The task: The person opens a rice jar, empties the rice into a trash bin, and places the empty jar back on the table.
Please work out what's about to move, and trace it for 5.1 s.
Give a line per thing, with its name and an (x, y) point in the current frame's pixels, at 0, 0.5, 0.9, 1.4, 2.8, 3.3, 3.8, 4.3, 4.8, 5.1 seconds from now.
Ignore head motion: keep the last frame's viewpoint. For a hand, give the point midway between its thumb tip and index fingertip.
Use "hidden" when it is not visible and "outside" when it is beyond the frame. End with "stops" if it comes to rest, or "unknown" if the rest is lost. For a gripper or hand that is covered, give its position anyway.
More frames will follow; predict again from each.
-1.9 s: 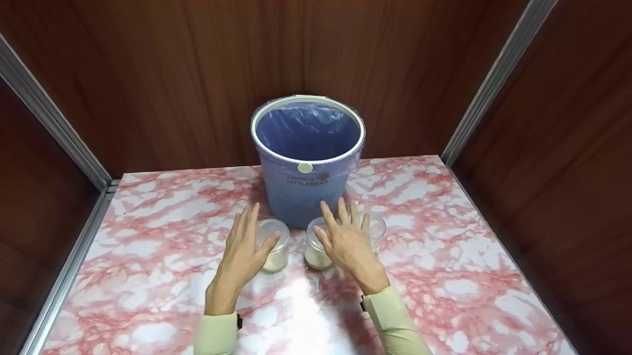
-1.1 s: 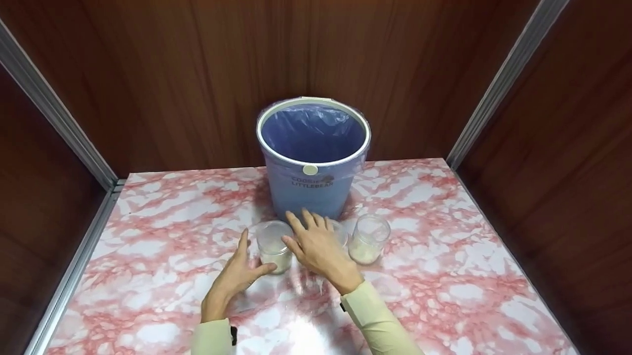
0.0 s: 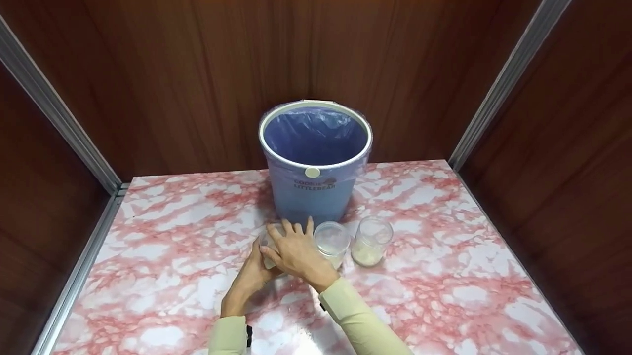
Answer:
clear plastic jar: (271, 252) (270, 252) (272, 253) (282, 270) (303, 272) stops
clear round jar lid: (274, 239) (275, 240) (275, 241) (286, 261) (308, 258) stops
left hand: (279, 246) (278, 246) (279, 246) (289, 264) (316, 265) stops
right hand: (270, 234) (270, 240) (269, 240) (282, 260) (297, 245) (301, 259) (298, 251) (300, 259) (300, 251) (301, 258)

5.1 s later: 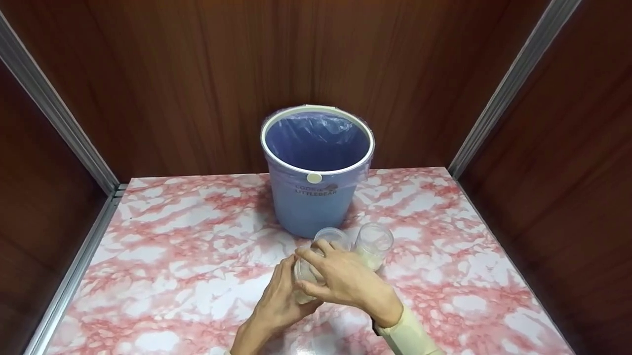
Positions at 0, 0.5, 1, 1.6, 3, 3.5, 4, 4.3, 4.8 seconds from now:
clear plastic jar: (305, 282) (296, 260) (277, 226) (265, 203) (275, 156) (277, 143) (280, 142) (283, 142) (288, 143)
clear round jar lid: (313, 266) (330, 258) (346, 269) (342, 296) (347, 317) stops
left hand: (318, 274) (305, 257) (285, 225) (274, 202) (281, 154) (285, 142) (293, 141) (295, 141) (298, 139)
right hand: (302, 265) (317, 249) (336, 259) (329, 288) (337, 316) stops

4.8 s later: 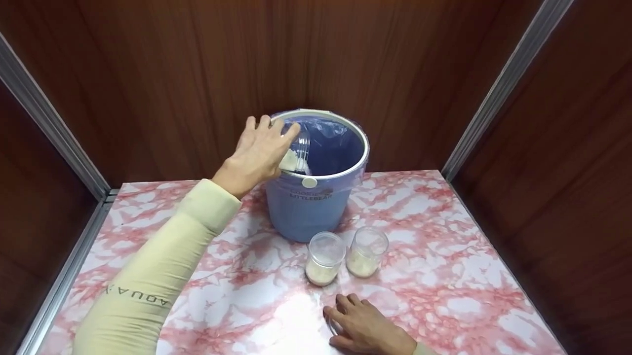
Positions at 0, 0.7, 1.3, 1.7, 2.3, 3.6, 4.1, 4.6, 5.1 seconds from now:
clear plastic jar: (282, 148) (284, 147) (283, 146) (284, 146) (284, 146) (286, 143) (285, 142) (286, 137) (285, 135)
left hand: (293, 143) (293, 144) (290, 142) (292, 141) (293, 140) (296, 139) (300, 139) (301, 144) (306, 146)

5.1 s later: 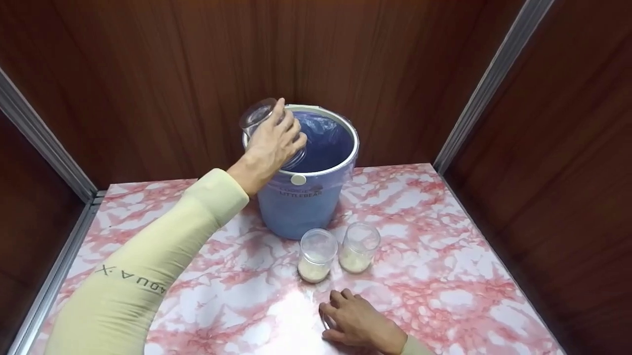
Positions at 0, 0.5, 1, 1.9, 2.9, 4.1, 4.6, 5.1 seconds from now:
clear plastic jar: (273, 132) (278, 132) (273, 132) (253, 140) (236, 223) (242, 270) stops
left hand: (294, 143) (305, 144) (298, 138) (259, 139) (243, 218) (248, 263) (247, 266) (245, 259)
right hand: (328, 320) (328, 320) (326, 320) (326, 317) (324, 297) (329, 266) (322, 250) (312, 244)

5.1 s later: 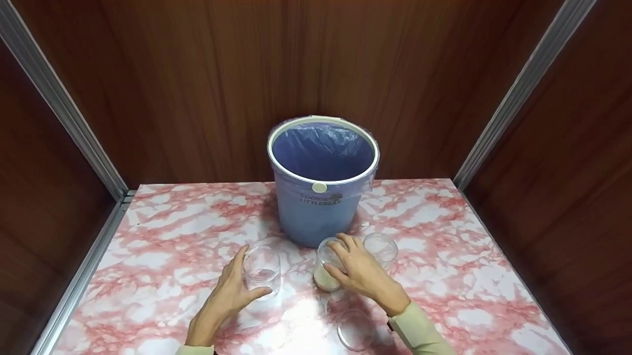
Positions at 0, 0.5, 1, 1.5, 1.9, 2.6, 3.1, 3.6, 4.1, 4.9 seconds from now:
clear plastic jar: (330, 266) (329, 267) (329, 267) (323, 267) (318, 263) (319, 262) (322, 269) (322, 274) (324, 275) (324, 280)
clear round jar lid: (335, 253) (335, 254) (335, 254) (336, 250) (332, 245) (332, 245) (334, 256) (335, 262) (340, 264) (342, 268)
left hand: (264, 263) (271, 259) (283, 253) (298, 255) (310, 259) (325, 260) (330, 266) (330, 272) (329, 271) (330, 279)
right hand: (330, 252) (325, 250) (326, 251) (327, 245) (326, 240) (324, 240) (323, 251) (328, 254) (332, 251) (336, 251)

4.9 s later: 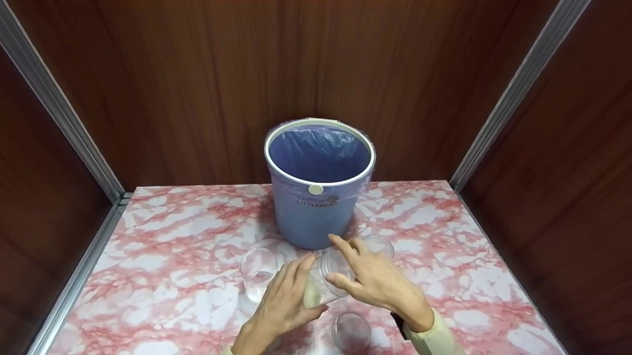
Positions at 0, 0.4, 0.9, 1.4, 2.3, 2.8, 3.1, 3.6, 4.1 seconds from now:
clear plastic jar: (321, 281) (320, 282) (321, 283) (320, 284) (321, 291) stops
clear round jar lid: (338, 269) (337, 273) (337, 273) (336, 274) (337, 280) stops
left hand: (327, 280) (328, 281) (328, 283) (328, 284) (330, 290) stops
right hand: (332, 252) (328, 266) (332, 254) (328, 265) (330, 268) (327, 268) stops

